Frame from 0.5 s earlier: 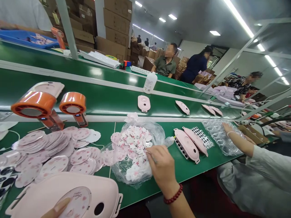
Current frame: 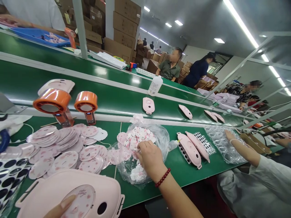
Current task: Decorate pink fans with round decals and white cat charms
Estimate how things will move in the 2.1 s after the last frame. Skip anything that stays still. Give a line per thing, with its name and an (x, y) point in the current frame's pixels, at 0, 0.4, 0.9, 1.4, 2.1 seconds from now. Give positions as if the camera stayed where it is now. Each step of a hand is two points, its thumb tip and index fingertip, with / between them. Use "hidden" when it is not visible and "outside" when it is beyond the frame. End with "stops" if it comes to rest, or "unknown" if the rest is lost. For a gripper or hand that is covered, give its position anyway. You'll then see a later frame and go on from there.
white cat charm: hidden (115, 172) outside outside outside
right hand: (137, 153)/(137, 149) (111, 177)/(107, 167) outside outside outside/(72, 195)

